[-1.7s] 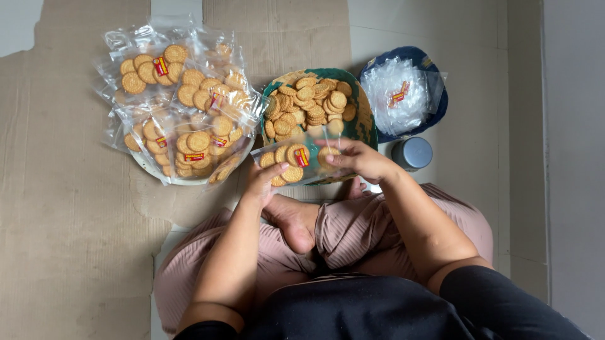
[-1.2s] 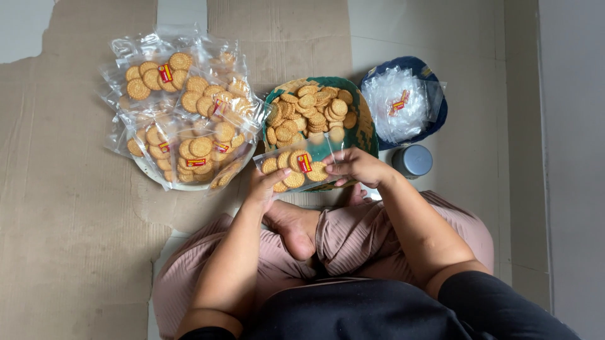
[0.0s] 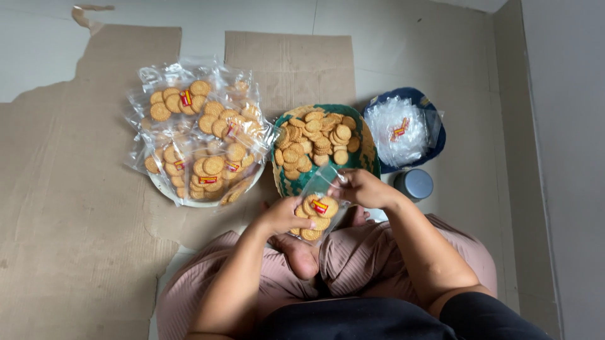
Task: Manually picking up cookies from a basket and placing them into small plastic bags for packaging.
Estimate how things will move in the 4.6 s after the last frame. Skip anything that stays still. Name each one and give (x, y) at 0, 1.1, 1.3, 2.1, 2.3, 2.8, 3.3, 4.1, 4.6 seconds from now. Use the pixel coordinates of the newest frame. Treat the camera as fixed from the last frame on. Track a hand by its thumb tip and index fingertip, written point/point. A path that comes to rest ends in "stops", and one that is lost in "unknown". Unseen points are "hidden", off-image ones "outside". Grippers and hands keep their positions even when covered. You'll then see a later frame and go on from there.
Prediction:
clear plastic cookie bag with red label: (317, 205) (318, 214) (318, 215) (315, 215) (294, 192) (291, 192) (301, 202) (308, 210) (306, 211)
round golden cookie: (328, 206) (330, 218) (329, 218) (328, 216) (302, 192) (301, 190) (309, 201) (316, 211) (314, 212)
left hand: (318, 229)/(315, 214) (321, 222)/(324, 207) (323, 223)/(325, 208) (324, 226)/(326, 205) (298, 198)/(295, 181) (293, 194)/(293, 179) (305, 207)/(307, 182) (309, 218)/(316, 186) (308, 217)/(314, 186)
right hand: (329, 195)/(331, 196) (332, 209)/(339, 202) (332, 212)/(338, 208) (332, 200)/(332, 196) (357, 153)/(356, 150) (329, 180)/(330, 165) (347, 155)/(347, 147) (344, 163)/(347, 151) (336, 167)/(344, 152)

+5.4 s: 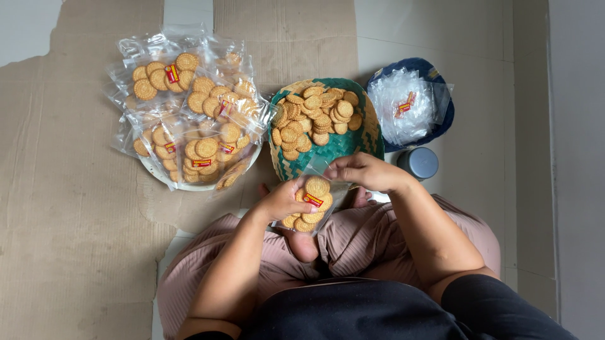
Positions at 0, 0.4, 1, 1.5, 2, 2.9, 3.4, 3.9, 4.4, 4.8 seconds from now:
clear plastic cookie bag with red label: (310, 199) (312, 202) (288, 177) (279, 185) (300, 186) (295, 181) (293, 183) (308, 206) stops
round golden cookie: (323, 200) (323, 203) (295, 178) (283, 182) (308, 185) (303, 179) (301, 180) (318, 205) stops
round golden cookie: (317, 187) (310, 188) (277, 168) (267, 168) (292, 175) (286, 171) (284, 171) (302, 192) (305, 197) (306, 195)
round golden cookie: hidden hidden hidden hidden hidden hidden (334, 115) (352, 141) (333, 158) (335, 168)
left hand: (316, 210)/(322, 177) (321, 199)/(324, 189) (290, 175)/(293, 164) (274, 173)/(282, 158) (302, 182)/(307, 169) (299, 180)/(299, 160) (297, 181)/(299, 162) (317, 205)/(320, 179) stops
right hand: (330, 174)/(326, 182) (318, 189)/(319, 178) (353, 142)/(351, 137) (337, 170)/(337, 167) (337, 169)/(338, 158) (309, 117)/(315, 101) (333, 119)/(336, 103) (354, 144)/(358, 127) (333, 161)/(339, 144) (332, 171)/(333, 154)

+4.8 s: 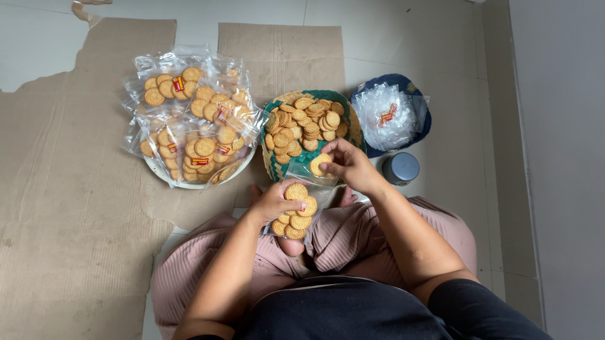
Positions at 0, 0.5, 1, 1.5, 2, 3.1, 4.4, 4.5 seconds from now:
round golden cookie: (296, 194) (295, 193) (293, 191) (293, 186) (291, 183) (289, 188) (289, 191) (290, 193)
round golden cookie: (321, 165) (318, 175) (317, 177) (313, 188) (310, 186) stops
left hand: (307, 206)/(310, 181) (303, 206)/(305, 182) (302, 204)/(304, 184) (302, 202)/(305, 184) (302, 195)/(302, 182) (300, 176)/(300, 174) (289, 173)/(289, 175) (292, 175)/(291, 174)
right hand: (318, 168)/(319, 153) (317, 174)/(318, 166) (317, 176)/(314, 167) (305, 188)/(298, 183) (305, 184)/(304, 177) (307, 174)/(303, 165) (296, 166)/(299, 168) (291, 172)/(296, 172)

